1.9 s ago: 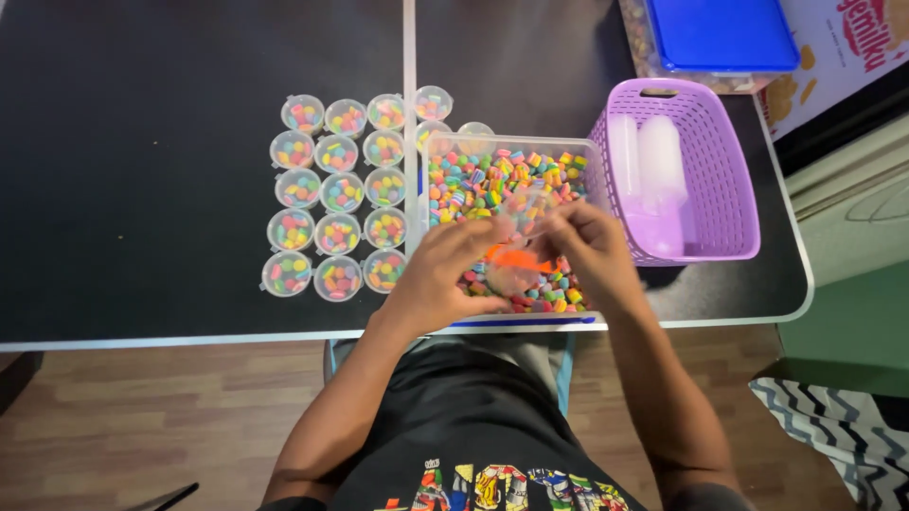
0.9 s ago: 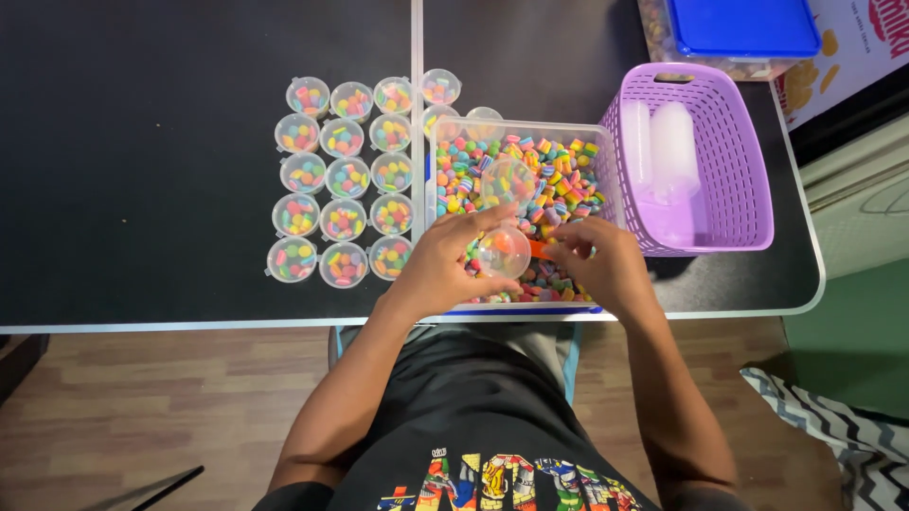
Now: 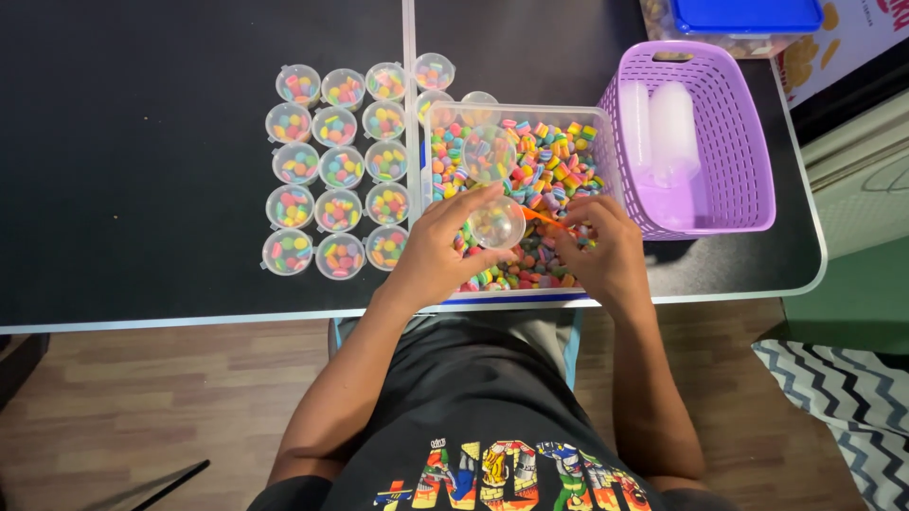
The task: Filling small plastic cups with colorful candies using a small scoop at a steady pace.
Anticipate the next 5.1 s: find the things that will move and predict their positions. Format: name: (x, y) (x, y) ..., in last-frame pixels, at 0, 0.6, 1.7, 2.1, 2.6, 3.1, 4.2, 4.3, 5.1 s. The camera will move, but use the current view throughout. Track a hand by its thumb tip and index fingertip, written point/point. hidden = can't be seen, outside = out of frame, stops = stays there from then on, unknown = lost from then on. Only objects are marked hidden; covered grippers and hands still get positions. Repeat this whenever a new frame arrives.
small orange scoop: (543, 219) (550, 223) (562, 232) (553, 234) (552, 235) (550, 239) (547, 237) (547, 234) (588, 223)
right hand: (555, 236)/(562, 224) (561, 225)/(565, 218) (557, 232)/(565, 232) (558, 242)/(552, 229) (561, 237)/(554, 222) (555, 244)/(549, 228) (555, 231)/(552, 223) (556, 230)/(553, 221) (602, 216)/(603, 209)

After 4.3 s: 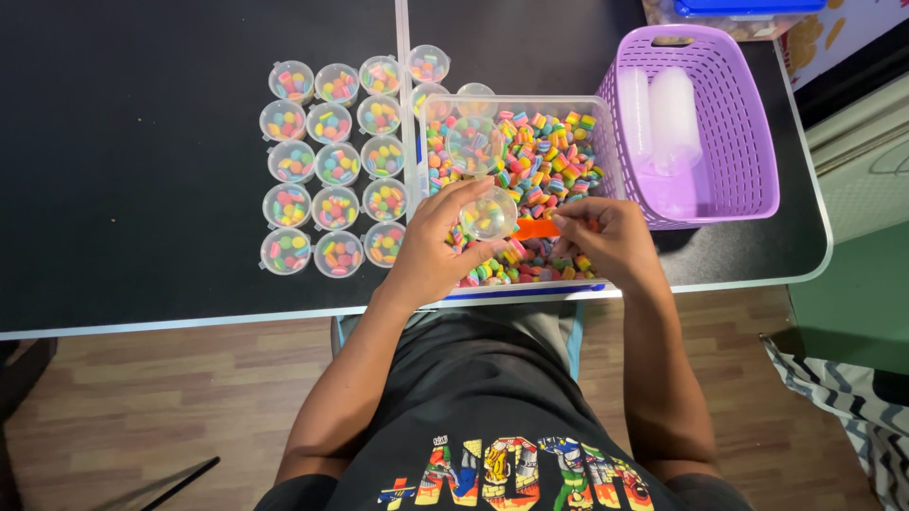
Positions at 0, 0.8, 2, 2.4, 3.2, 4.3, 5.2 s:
small orange scoop: (547, 227) (587, 215) (520, 219) (543, 219) (526, 245) (506, 251) (515, 243)
right hand: (556, 222)/(552, 214) (602, 207)/(602, 200) (536, 218)/(524, 208) (557, 223)/(549, 215) (539, 243)/(529, 236) (521, 250)/(513, 251) (518, 250)/(507, 258)

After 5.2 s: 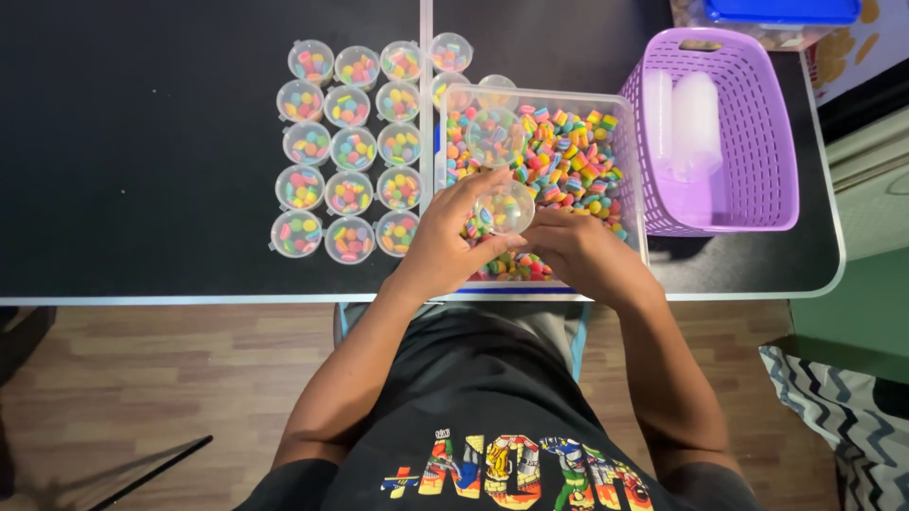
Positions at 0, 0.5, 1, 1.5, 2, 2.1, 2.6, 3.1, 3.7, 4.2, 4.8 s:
small orange scoop: (529, 239) (534, 235) (610, 218) (553, 201) (536, 214) (536, 214) (542, 213) (528, 211) (533, 218) (522, 220) (539, 217)
right hand: (532, 246)/(520, 253) (540, 229)/(531, 223) (622, 204)/(617, 197) (570, 197)/(559, 180) (554, 209)/(539, 198) (554, 212)/(540, 202) (569, 212)/(553, 213) (557, 207)/(545, 221) (559, 219)/(550, 229) (535, 231)/(537, 242) (545, 222)/(537, 215)

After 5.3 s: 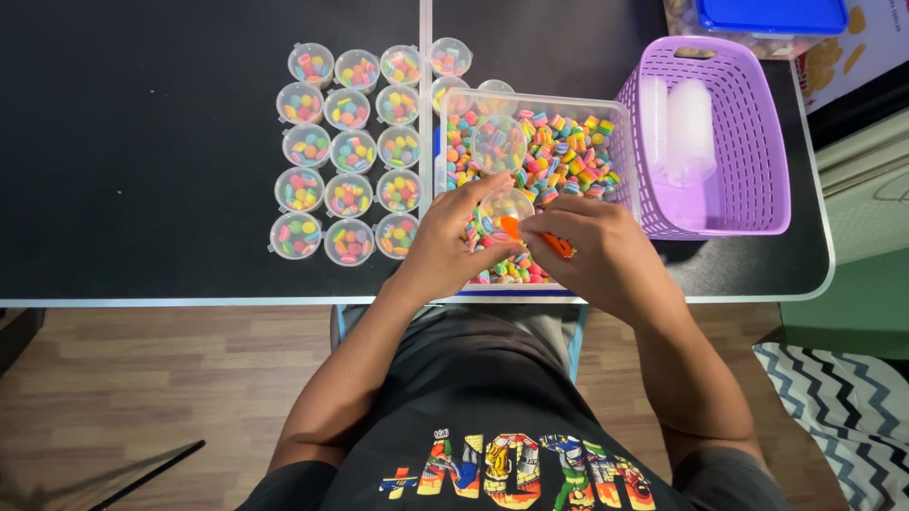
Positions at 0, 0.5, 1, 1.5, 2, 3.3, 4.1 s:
small orange scoop: (528, 233) (590, 215) (557, 239) (539, 232) (537, 227) (533, 228) (597, 218)
left hand: (523, 250)/(511, 173) (523, 249)/(508, 176) (519, 241)/(501, 163) (521, 245)/(499, 167) (520, 244)/(501, 167) (519, 242)/(497, 167) (515, 238)/(490, 164)
right hand: (527, 234)/(525, 232) (594, 214)/(592, 206) (559, 236)/(558, 225) (545, 224)/(542, 213) (540, 217)/(536, 214) (536, 216)/(531, 213) (600, 218)/(601, 194)

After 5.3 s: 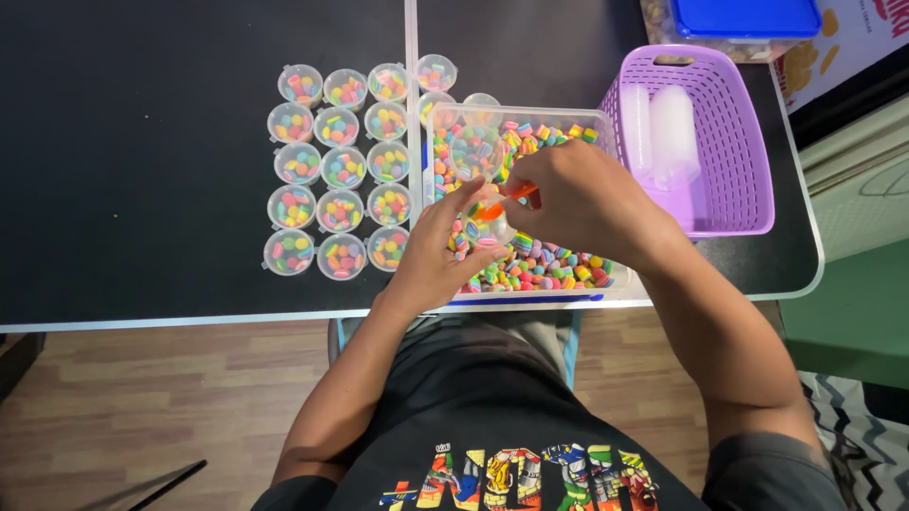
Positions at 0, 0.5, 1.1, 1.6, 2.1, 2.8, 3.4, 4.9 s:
small orange scoop: (504, 204) (510, 207) (502, 211) (513, 210) (584, 219) (543, 214) (552, 215) (527, 214)
right hand: (508, 207)/(518, 204) (513, 218)/(516, 209) (508, 222)/(509, 212) (521, 217)/(521, 207) (587, 235)/(581, 211) (540, 228)/(539, 207) (550, 224)/(545, 201) (547, 223)/(534, 215)

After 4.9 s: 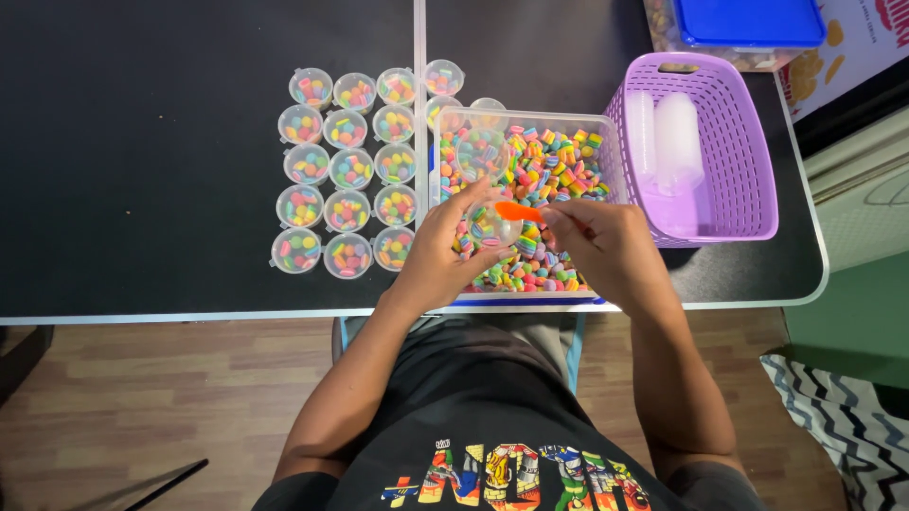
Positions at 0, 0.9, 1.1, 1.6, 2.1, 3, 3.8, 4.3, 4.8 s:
small orange scoop: (534, 214) (525, 230) (525, 233) (521, 220) (526, 216) (528, 213) (521, 212) (575, 210) (566, 221)
right hand: (553, 223)/(540, 216) (541, 228)/(534, 223) (535, 229)/(533, 226) (530, 219)/(533, 216) (535, 215)/(537, 212) (539, 214)/(542, 213) (533, 214)/(534, 214) (578, 216)/(582, 209) (567, 232)/(565, 217)

